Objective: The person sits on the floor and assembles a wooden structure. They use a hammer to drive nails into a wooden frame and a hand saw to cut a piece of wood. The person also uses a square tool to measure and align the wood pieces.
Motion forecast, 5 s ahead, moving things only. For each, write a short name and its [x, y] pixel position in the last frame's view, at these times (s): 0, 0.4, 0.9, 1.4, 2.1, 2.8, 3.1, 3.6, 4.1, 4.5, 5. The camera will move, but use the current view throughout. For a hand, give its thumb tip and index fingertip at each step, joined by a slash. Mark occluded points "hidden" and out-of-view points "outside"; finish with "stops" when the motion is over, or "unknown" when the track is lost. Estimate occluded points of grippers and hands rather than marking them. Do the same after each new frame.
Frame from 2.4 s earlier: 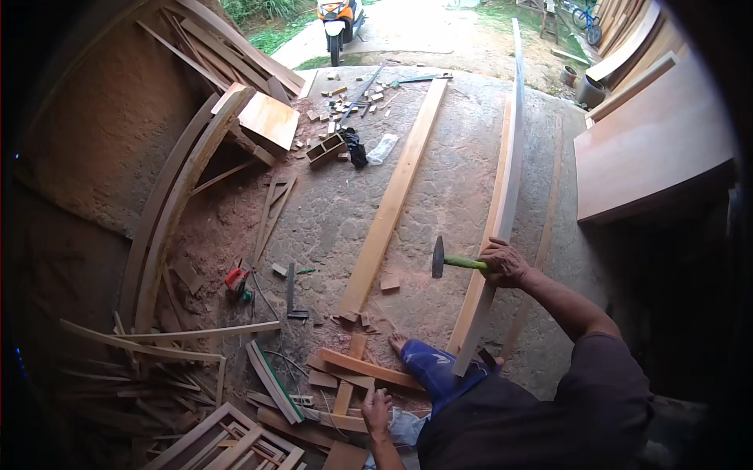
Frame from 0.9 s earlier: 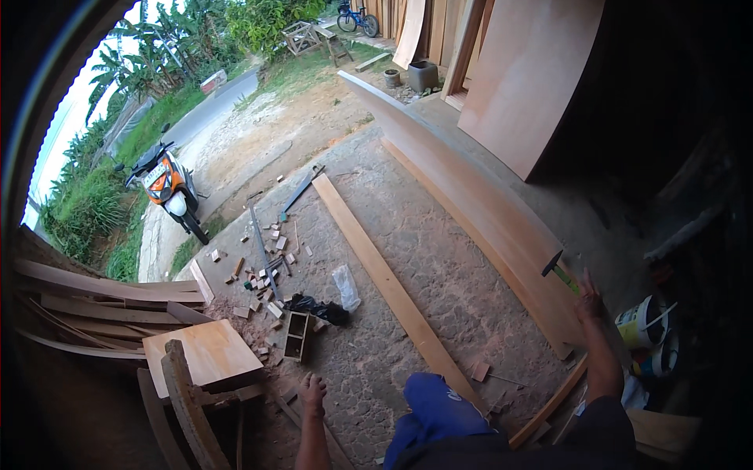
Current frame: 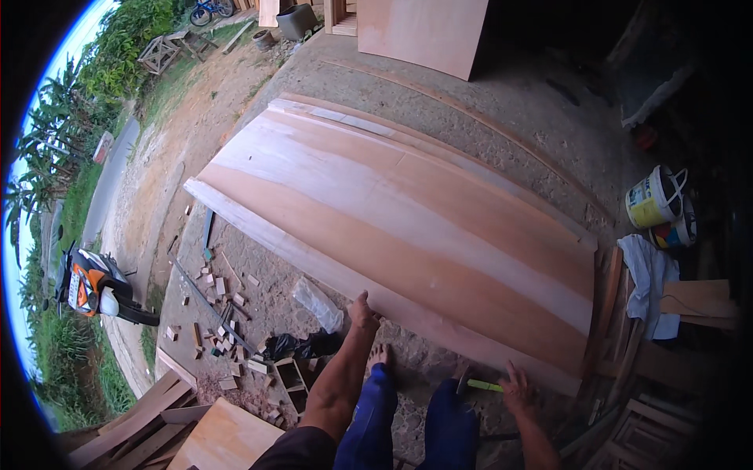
hammer with green handle: [474, 382] [487, 370] [542, 356] [551, 355] [536, 387] [527, 409] [519, 414] [519, 414] hidden hidden hidden
large plywood door panel: [406, 229] [436, 253] [474, 283] [483, 282] [578, 342] stops
narrow orange-brown timber: [605, 311] [605, 311] [605, 311] [605, 311] [605, 311] [605, 311] [605, 311] [605, 311] [605, 311] [605, 311] [593, 334]
left hand: [365, 290]/[362, 291] [354, 299]/[339, 301] [329, 282]/[352, 276] [360, 264]/[333, 264] [377, 257]/[352, 242] [510, 361]/[533, 354] [510, 365]/[531, 351] [503, 360]/[521, 341] [554, 374]/[565, 358] [582, 354]/[592, 340] [580, 359]/[590, 348]
right hand: [505, 388]/[501, 384] [497, 393]/[497, 382] [530, 369]/[540, 363] [539, 360]/[544, 356] [522, 386]/[531, 385] [527, 401]/[536, 401] [546, 413]/[554, 416] [547, 417]/[553, 424] stops

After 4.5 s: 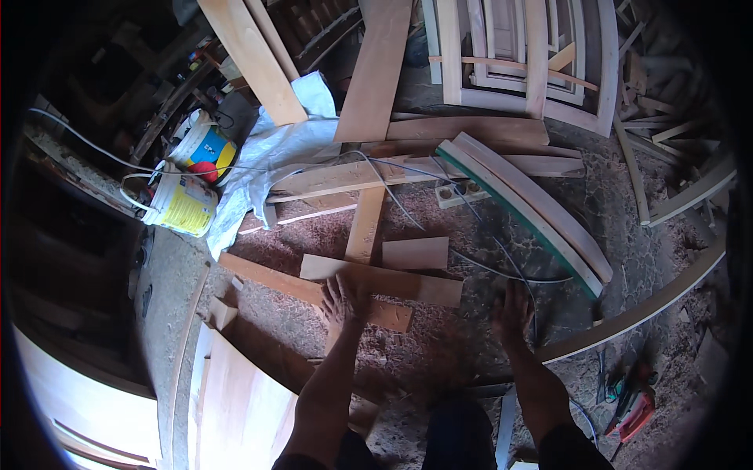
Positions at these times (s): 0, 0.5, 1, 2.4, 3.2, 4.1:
wide wooden rail plank: [364, 235] [364, 235] [364, 235] [396, 311] [407, 339] [360, 337]
narrow orange-brown timber: [313, 293] [309, 291] [289, 308] [292, 328] stops
thin plywood strip: [382, 281] [382, 281] [382, 281] [434, 235] [453, 237] [453, 237]
left hand: [361, 287]/[335, 273] [367, 291]/[346, 275] [349, 318]/[315, 296] [404, 371]/[406, 345] [435, 419]/[400, 391] [375, 376]/[389, 371]

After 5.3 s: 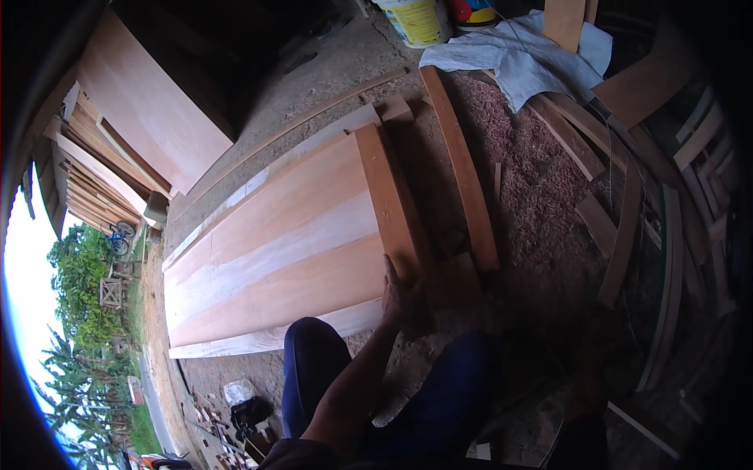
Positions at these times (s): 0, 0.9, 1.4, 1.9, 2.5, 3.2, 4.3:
wide wooden rail plank: [392, 217] [339, 230] [373, 312] [370, 302] [362, 300] [370, 297] [371, 298]
metal try square: [547, 389] [547, 389] [547, 389] [561, 340] [420, 266] [413, 279] [413, 279]
left hand: [424, 281]/[379, 259] [325, 283]/[317, 233] [308, 345]/[304, 319] [299, 338]/[306, 307] [375, 279]/[357, 245] [365, 280]/[363, 257] [364, 283]/[364, 258]
right hand: [604, 313]/[617, 309] [536, 386]/[547, 376] [538, 395]/[553, 392] [540, 373]/[547, 361] [435, 294]/[438, 277] [429, 303]/[428, 290] [431, 310]/[429, 292]

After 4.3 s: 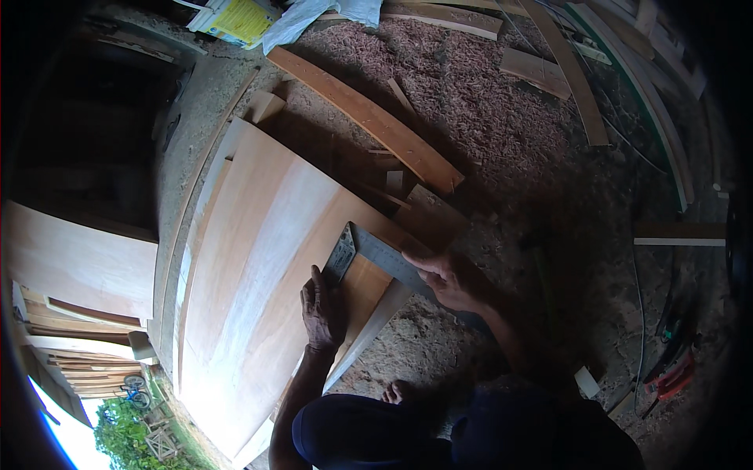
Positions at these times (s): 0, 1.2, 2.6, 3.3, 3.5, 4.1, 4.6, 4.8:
wide wooden rail plank: [355, 303] [341, 325] [316, 137] [358, 145] stops
metal try square: [381, 254] [614, 210] hidden hidden hidden hidden hidden hidden
green carpenter pencil: hidden hidden [363, 154] [408, 159] [406, 160] [412, 150] stops
left hand: [334, 293]/[313, 267] [344, 402]/[312, 397] [276, 173]/[271, 176] [441, 269]/[397, 232] [450, 270]/[394, 235] [449, 243]/[393, 212] [443, 240]/[391, 215] [458, 247]/[397, 226]
right hand: [423, 274]/[407, 256] [616, 281]/[617, 278] [360, 219]/[360, 175] [416, 189]/[414, 180] [406, 188]/[402, 181] [414, 180]/[409, 170] [409, 173]/[424, 173] [404, 174]/[422, 174]

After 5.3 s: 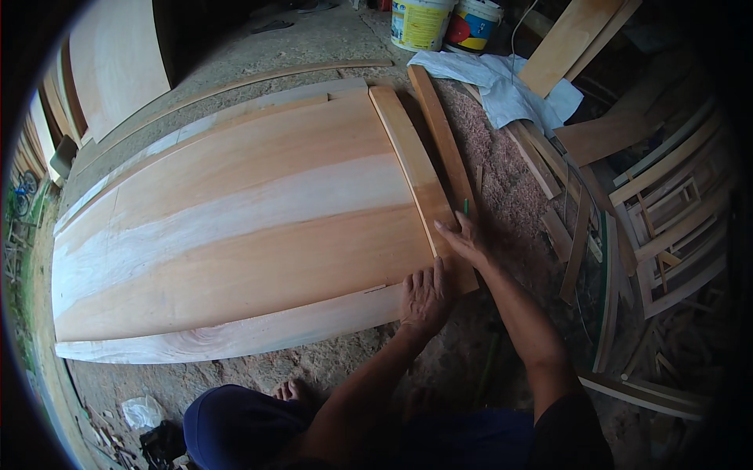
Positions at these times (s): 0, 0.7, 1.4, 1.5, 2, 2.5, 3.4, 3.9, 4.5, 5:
left hand: [452, 289]/[435, 256] [452, 292]/[438, 259] [453, 299]/[460, 270] [452, 300]/[462, 270] [452, 298]/[462, 269] [454, 299]/[463, 269] [454, 301]/[463, 270] [455, 302]/[461, 270] [453, 298]/[444, 260] [453, 294]/[446, 271]
right hand: [438, 226]/[450, 219] [430, 235]/[458, 207] [437, 215]/[464, 198] [428, 235]/[457, 203] [431, 233]/[457, 204] [433, 233]/[459, 205] [433, 235]/[459, 207] [432, 235]/[458, 206] [432, 237]/[457, 207] [453, 215]/[455, 199]

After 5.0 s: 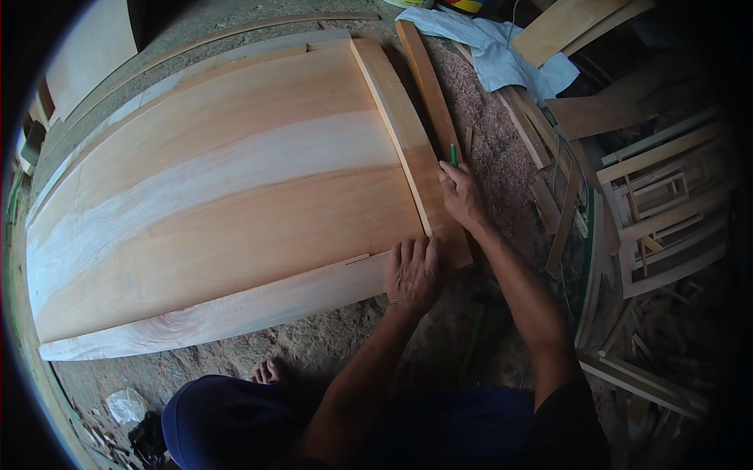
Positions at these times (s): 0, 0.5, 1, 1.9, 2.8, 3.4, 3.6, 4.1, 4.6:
green carpenter pencil: [453, 156] [438, 186] [431, 207] [419, 174] [442, 190] [473, 236] [448, 218] [392, 245] [374, 245]
left hand: [440, 264]/[434, 239] [442, 270]/[438, 256] [444, 283]/[449, 259] [422, 175]/[421, 163] [437, 157]/[420, 156] [440, 158]/[418, 159] [439, 156]/[415, 155] [435, 153]/[417, 154] [430, 155]/[418, 155]
right hand: [441, 179]/[444, 160] [444, 197]/[448, 195] [422, 211]/[429, 212] [421, 172]/[425, 178] [433, 183]/[443, 205] [453, 209]/[450, 218] [430, 223]/[437, 225] [411, 244]/[412, 241] [396, 247]/[400, 245]

